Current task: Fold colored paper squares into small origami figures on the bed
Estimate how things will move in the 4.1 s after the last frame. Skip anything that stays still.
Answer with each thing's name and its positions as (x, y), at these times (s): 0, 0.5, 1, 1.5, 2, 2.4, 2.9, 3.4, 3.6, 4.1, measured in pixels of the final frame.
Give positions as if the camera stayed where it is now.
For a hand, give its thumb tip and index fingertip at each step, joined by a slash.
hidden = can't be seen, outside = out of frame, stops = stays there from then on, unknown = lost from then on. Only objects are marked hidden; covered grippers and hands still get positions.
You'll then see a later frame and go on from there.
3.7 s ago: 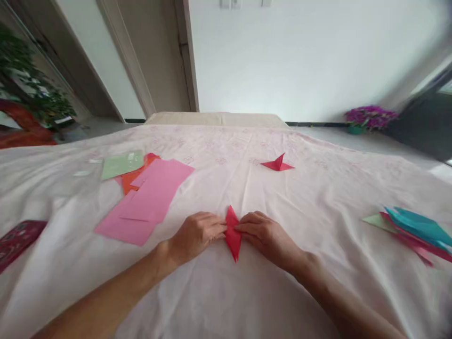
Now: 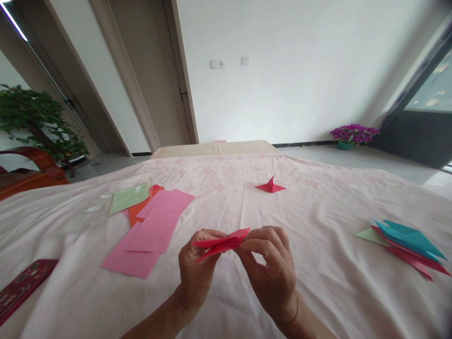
red folded origami paper: (222, 244) (220, 236) (236, 227) (235, 226) (236, 225) (236, 225) (235, 227) (232, 237) (227, 239) (237, 236)
left hand: (226, 243)/(223, 245) (228, 239)/(225, 239) (238, 245)/(234, 232) (235, 238)/(234, 231) (233, 239)/(233, 229) (234, 238)/(234, 231) (227, 231)/(234, 230) (227, 238)/(228, 237) (225, 245)/(226, 243) (231, 237)/(226, 237)
right hand: (241, 241)/(241, 250) (236, 240)/(231, 241) (239, 225)/(238, 232) (239, 226)/(237, 234) (238, 225)/(235, 230) (240, 225)/(238, 233) (239, 225)/(236, 233) (237, 241)/(231, 239) (232, 264)/(230, 237) (235, 252)/(232, 233)

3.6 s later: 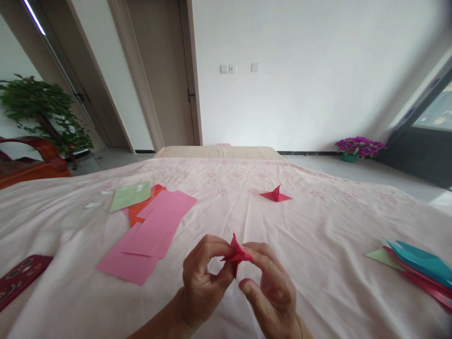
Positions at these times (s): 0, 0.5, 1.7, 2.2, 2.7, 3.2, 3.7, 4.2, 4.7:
red folded origami paper: (237, 253) (246, 250) (233, 251) (234, 256) (235, 253) (237, 249) (238, 251) (237, 255) (236, 254)
left hand: (233, 259)/(236, 258) (239, 250)/(235, 250) (227, 240)/(224, 246) (234, 250)/(238, 248) (243, 279)/(242, 247) (245, 275)/(241, 248) (246, 281)/(242, 251) (235, 250)/(237, 253) (233, 250)/(225, 245)
right hand: (242, 282)/(241, 252) (243, 267)/(240, 246) (238, 244)/(241, 230) (242, 248)/(242, 237) (243, 256)/(235, 250) (238, 231)/(237, 227) (237, 226)/(234, 225) (239, 233)/(237, 229) (241, 244)/(239, 233)

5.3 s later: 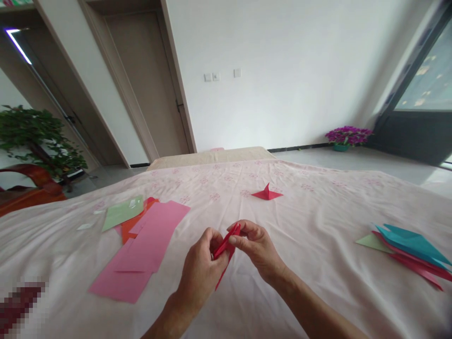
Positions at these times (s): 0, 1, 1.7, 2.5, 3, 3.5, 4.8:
red folded origami paper: (226, 250) (228, 251) (225, 256) (219, 265) (220, 266) (221, 259) (219, 258)
left hand: (229, 244)/(220, 249) (226, 242)/(227, 255) (228, 236)/(229, 251) (228, 242)/(227, 254) (227, 245)/(226, 253) (226, 239)/(221, 248) (213, 258)/(221, 255)
right hand: (229, 238)/(231, 235) (231, 230)/(233, 231) (232, 225)/(230, 226) (230, 230)/(229, 229) (232, 227)/(234, 229) (231, 226)/(231, 216) (228, 260)/(221, 259)

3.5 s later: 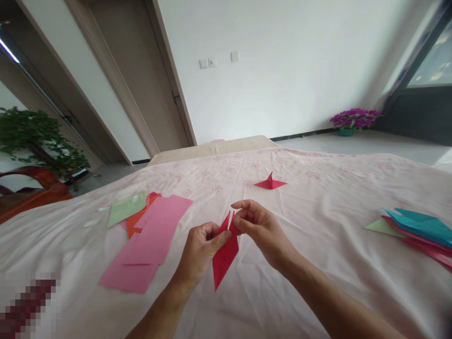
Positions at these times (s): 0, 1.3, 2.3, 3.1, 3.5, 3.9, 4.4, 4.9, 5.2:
red folded origami paper: (225, 250) (224, 249) (227, 249) (228, 253) (228, 252) (228, 250) (229, 245) (230, 238) (233, 245)
left hand: (230, 231)/(225, 240) (218, 249)/(226, 246) (217, 241)/(215, 246) (221, 246)/(232, 233) (225, 255)/(232, 234) (220, 255)/(228, 238) (221, 245)/(227, 243) (227, 232)/(225, 244) (225, 241)/(221, 243)
right hand: (234, 218)/(234, 207) (233, 250)/(226, 249) (232, 239)/(235, 244) (234, 236)/(236, 231) (234, 242)/(233, 240) (236, 248)/(236, 251) (235, 248)/(230, 246) (235, 236)/(235, 241) (240, 238)/(239, 241)

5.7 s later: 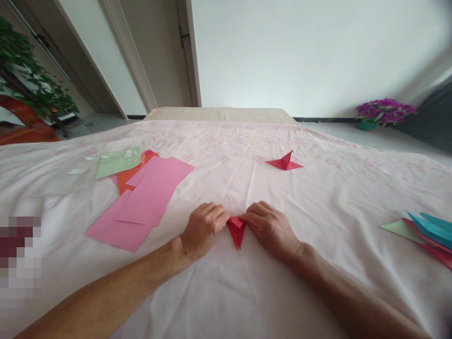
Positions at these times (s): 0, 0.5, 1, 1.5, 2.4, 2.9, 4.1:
red folded origami paper: (237, 230) (238, 232) (237, 231) (238, 221) (237, 221) (236, 220) (243, 210)
left hand: (228, 217)/(224, 224) (228, 231)/(239, 222) (225, 247)/(246, 240) (222, 221)/(231, 196) (229, 217)/(234, 211) (221, 205)/(222, 188) (245, 206)/(243, 201)
right hand: (245, 219)/(240, 222) (245, 230)/(244, 232) (256, 232)/(243, 232) (277, 228)/(258, 211) (246, 216)/(245, 214) (256, 221)/(245, 210) (270, 210)/(262, 200)

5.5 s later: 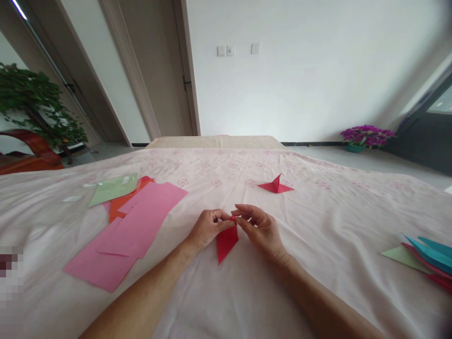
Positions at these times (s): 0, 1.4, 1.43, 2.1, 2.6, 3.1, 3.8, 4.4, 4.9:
right hand: (237, 217)/(235, 207) (240, 218)/(233, 208) (240, 218)/(234, 208) (240, 218)/(235, 214) (237, 214)/(235, 209) (234, 214)/(234, 210) (237, 216)/(234, 220) (239, 217)/(236, 222) (240, 218)/(233, 215)

